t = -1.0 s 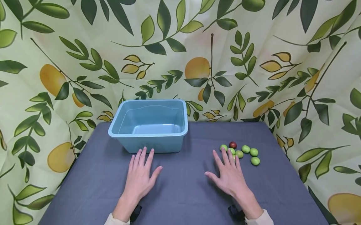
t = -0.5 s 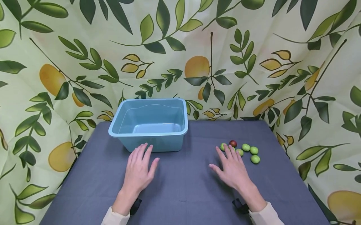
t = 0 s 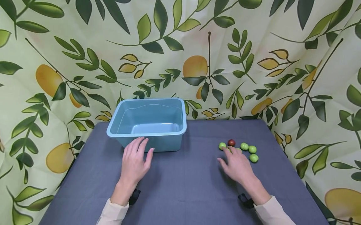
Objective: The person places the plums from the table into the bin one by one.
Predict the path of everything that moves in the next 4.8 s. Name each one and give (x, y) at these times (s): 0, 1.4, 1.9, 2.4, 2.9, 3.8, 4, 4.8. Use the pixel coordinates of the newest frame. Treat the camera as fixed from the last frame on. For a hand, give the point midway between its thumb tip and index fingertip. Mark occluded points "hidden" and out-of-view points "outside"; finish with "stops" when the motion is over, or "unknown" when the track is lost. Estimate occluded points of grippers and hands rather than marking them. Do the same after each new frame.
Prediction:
light blue plastic bin: (148, 124) (148, 125) (148, 125) (148, 127) (149, 129) (154, 132) (155, 132) (157, 131)
green plum: hidden (231, 157) (231, 157) (231, 157) (230, 156) (228, 150) (227, 148) (222, 138)
left hand: (151, 145) (153, 136) (154, 137) (155, 140) (156, 143) (160, 147) (162, 147) (165, 146)
right hand: (223, 155) (231, 159) (232, 160) (231, 159) (229, 156) (226, 149) (225, 148) (219, 138)

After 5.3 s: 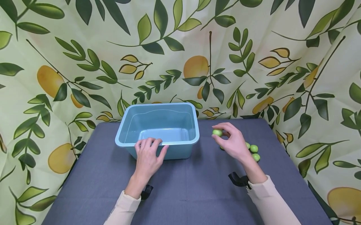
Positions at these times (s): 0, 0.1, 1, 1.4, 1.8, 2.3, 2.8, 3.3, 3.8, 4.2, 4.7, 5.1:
green plum: (217, 133) (215, 132) (207, 126) (200, 124) (195, 125) (192, 127) (190, 127) (174, 128) (157, 129) (143, 130) stops
right hand: (215, 133) (213, 131) (204, 125) (199, 124) (194, 125) (190, 126) (189, 126) (190, 129) (195, 131) (206, 129) (216, 131) (219, 137)

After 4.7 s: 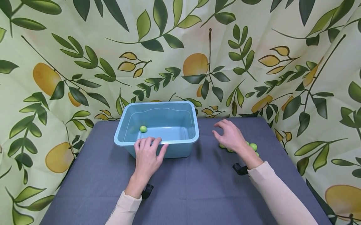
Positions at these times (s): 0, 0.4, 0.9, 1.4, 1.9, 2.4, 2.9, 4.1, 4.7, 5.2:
green plum: (222, 145) (222, 145) (222, 145) (221, 143) (218, 142) (218, 142) (215, 144) (211, 145) (210, 143) (210, 140)
right hand: (216, 130) (219, 135) (220, 142) (220, 144) (217, 144) (218, 144) (215, 145) (211, 146) (210, 144) (208, 141)

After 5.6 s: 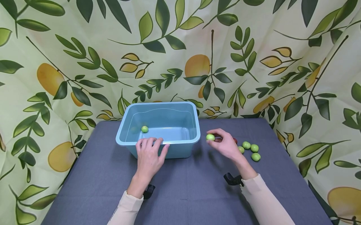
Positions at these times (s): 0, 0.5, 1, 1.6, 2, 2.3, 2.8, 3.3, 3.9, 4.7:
green plum: (210, 137) (209, 133) (205, 128) (198, 126) (194, 127) (194, 126) (185, 129) (175, 133) stops
right hand: (209, 138) (207, 133) (204, 127) (197, 126) (193, 126) (192, 126) (193, 125) (196, 129) (206, 131) (219, 138)

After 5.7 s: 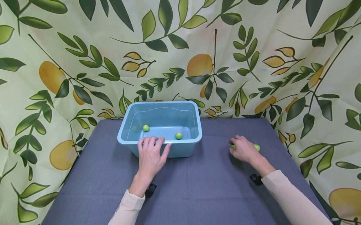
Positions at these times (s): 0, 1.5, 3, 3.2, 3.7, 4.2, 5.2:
green plum: (233, 148) (225, 151) (218, 139) (217, 137) (215, 130) (206, 126) (194, 128)
right hand: (232, 147) (224, 152) (219, 139) (218, 137) (215, 129) (206, 125) (194, 127)

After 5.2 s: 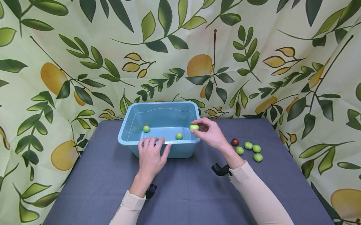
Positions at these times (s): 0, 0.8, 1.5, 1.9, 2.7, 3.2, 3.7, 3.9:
green plum: (194, 128) (183, 139) hidden hidden hidden hidden hidden hidden
right hand: (194, 128) (200, 131) (211, 131) (217, 131) (230, 135) (233, 139) (233, 144) (233, 143)

